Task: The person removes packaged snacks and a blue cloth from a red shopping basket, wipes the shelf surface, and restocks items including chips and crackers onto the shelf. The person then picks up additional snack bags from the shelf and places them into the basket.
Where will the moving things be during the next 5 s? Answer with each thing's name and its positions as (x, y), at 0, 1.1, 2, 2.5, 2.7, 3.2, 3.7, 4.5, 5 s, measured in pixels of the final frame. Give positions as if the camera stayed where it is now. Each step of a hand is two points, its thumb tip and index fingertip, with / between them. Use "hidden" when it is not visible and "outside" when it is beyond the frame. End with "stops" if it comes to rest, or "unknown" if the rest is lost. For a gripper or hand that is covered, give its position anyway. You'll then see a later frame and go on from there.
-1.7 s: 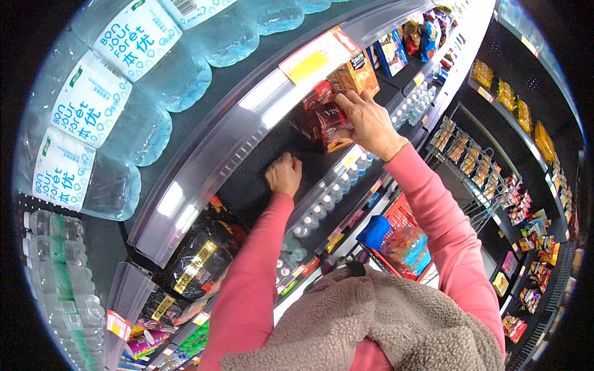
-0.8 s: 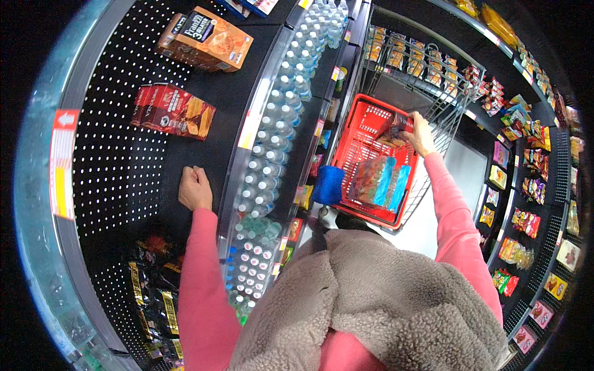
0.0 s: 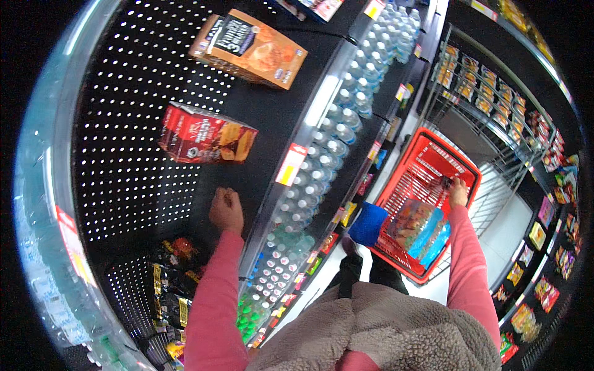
red cracker box: (440, 186) (452, 177) stops
red cracker box: (213, 137) (213, 137) (219, 146) (433, 183) (445, 190) stops
red cracker box: (173, 130) (173, 130) (173, 130) (173, 130) (173, 130) (173, 130) (173, 130) (173, 130) (218, 142)
left hand: (230, 190)/(228, 197) (199, 167)/(190, 167) (208, 146)/(185, 126) (422, 188)/(429, 161) (439, 191)/(449, 172) (435, 195)/(445, 181) (429, 186)/(432, 173) (189, 126)/(155, 122) (205, 151)/(173, 137)
right hand: (451, 189)/(454, 179) (409, 284)/(413, 285) (465, 275)/(464, 277) (456, 245)/(452, 247) (449, 246)/(442, 248) (449, 249)/(441, 251) (448, 248)/(441, 250) (453, 242)/(450, 241) (450, 244)/(446, 244)

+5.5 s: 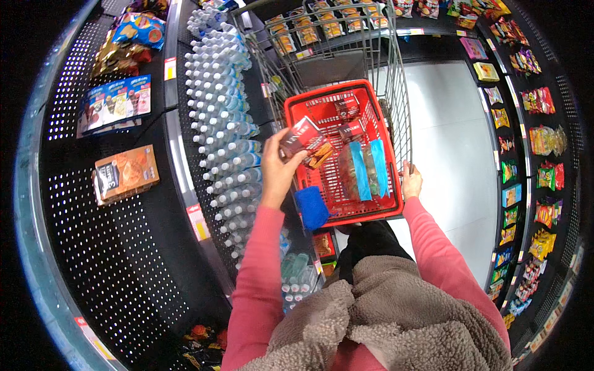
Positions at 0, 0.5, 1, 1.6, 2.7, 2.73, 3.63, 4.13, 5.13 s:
red cracker box: (305, 143) (332, 133) (340, 132) (337, 129) (355, 138) (355, 138) (344, 141) stops
orange Franzzi cookie box: (127, 173) (127, 173) (127, 173) (127, 173) (127, 173) (127, 173) (127, 173) (127, 173) (118, 189)
left hand: (305, 151)/(289, 130) (330, 144)/(324, 123) (340, 143)/(333, 123) (337, 137)/(329, 118) (348, 141)/(342, 124) (347, 141)/(341, 125) (178, 216)/(167, 212) (187, 210)/(172, 208) (187, 213)/(172, 210)
right hand: (405, 161)/(405, 167) (403, 165)/(402, 171) (404, 166)/(402, 172) (404, 166)/(403, 171) (404, 166)/(403, 171) (405, 166)/(404, 172) (408, 142)/(411, 135) (140, 180)/(112, 179) (126, 153)/(100, 151)

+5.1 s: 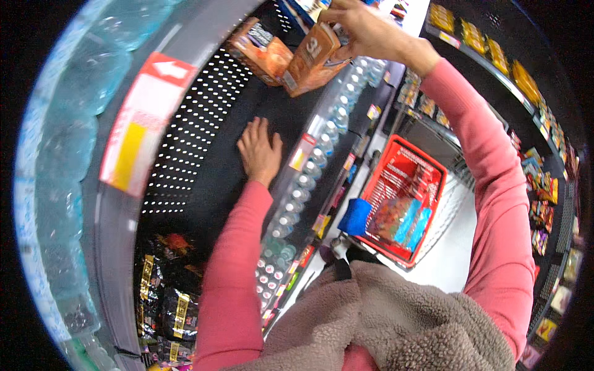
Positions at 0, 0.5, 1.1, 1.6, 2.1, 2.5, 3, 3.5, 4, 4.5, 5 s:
orange Franzzi cookie box: (316, 60) (409, 158) (394, 176) (401, 162) stops
orange Franzzi cookie box: (260, 52) (260, 52) (260, 52) (260, 52) (266, 65) (277, 62) (376, 92) (396, 181) stops
blue cloth: (355, 217) (355, 217) (355, 217) (355, 217) (355, 217) (355, 217) (355, 217) (355, 217) (355, 217) (358, 215) (310, 100)
left hand: (275, 135)/(263, 120) (268, 138)/(258, 122) (263, 144)/(256, 125) (268, 143)/(259, 125) (275, 139)/(263, 122) (275, 137)/(263, 121) (271, 137)/(260, 121) (267, 139)/(258, 123) (266, 140)/(257, 123) (271, 138)/(260, 123) (273, 138)/(261, 122)
right hand: (338, 52)/(323, 22) (418, 161)/(428, 143) (394, 176)/(398, 167) (396, 140)/(397, 128) (253, 52)/(240, 30) (271, 49)/(252, 37) (401, 95)/(401, 63) (397, 180)/(403, 165) (380, 190)/(387, 181) (361, 209)/(361, 208) (320, 125)/(316, 114)

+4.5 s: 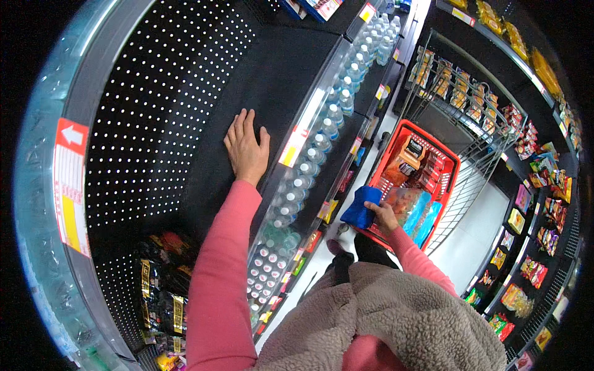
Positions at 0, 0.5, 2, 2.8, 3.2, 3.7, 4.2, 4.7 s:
blue cloth: (362, 207) (298, 87) (302, 97) (237, 237) (224, 232) (224, 178) (281, 66) hidden
left hand: (263, 129)/(250, 113) (265, 129)/(252, 112) (265, 124)/(256, 108) (292, 285)/(290, 281) (292, 285)/(292, 280) (260, 256)/(261, 249) (235, 229)/(239, 224) (245, 234)/(247, 229)
right hand: (366, 200)/(366, 199) (314, 114)/(309, 101) (313, 111)/(296, 101) (252, 248)/(239, 240) (232, 244)/(222, 229) (227, 193)/(215, 177) (270, 83)/(270, 65) (274, 41)/(276, 38)

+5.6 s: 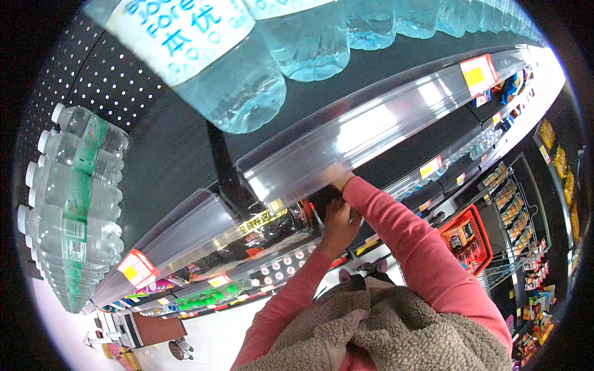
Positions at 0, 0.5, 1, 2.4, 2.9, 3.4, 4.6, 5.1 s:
blue cloth: hidden hidden hidden hidden hidden hidden (369, 249) (380, 274)
left hand: (359, 211)/(356, 201) (347, 261)/(352, 254) (353, 252)/(358, 243) (340, 187)/(337, 196) (347, 185)/(346, 192) (364, 220)/(358, 223) (354, 248)/(362, 240) (372, 261)/(376, 256)
right hand: (307, 155)/(308, 154) (332, 127)/(338, 124) (286, 133)/(293, 130) (421, 52)/(428, 55) (346, 85)/(348, 80) (300, 150)/(299, 145) (387, 237)/(376, 223) (396, 271)/(390, 268)

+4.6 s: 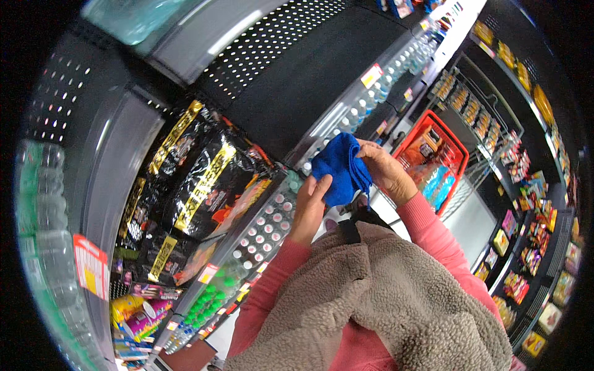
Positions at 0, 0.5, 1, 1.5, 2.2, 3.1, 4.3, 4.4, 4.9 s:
blue cloth: (341, 169) (363, 199) (392, 164) (394, 156) stops
clear snack bag with blue top: (426, 179) (426, 179) (426, 179) (426, 179) (418, 174) (427, 97) (284, 90) (285, 93) (286, 94)
left hand: (325, 175)/(330, 167) (350, 189)/(352, 183) (377, 156)/(374, 147) (353, 191)/(350, 184) (347, 201)/(348, 199) (383, 160)/(358, 129) (269, 109)/(244, 109) (269, 113)/(247, 114) (270, 109)/(252, 110)
right hand: (354, 153)/(338, 144) (379, 191)/(372, 192) (402, 166)/(399, 163) (421, 186)/(425, 184) (413, 184)/(415, 187) (466, 61)/(463, 65) (278, 20)/(275, 18) (283, 42)/(282, 37) (288, 63)/(290, 57)

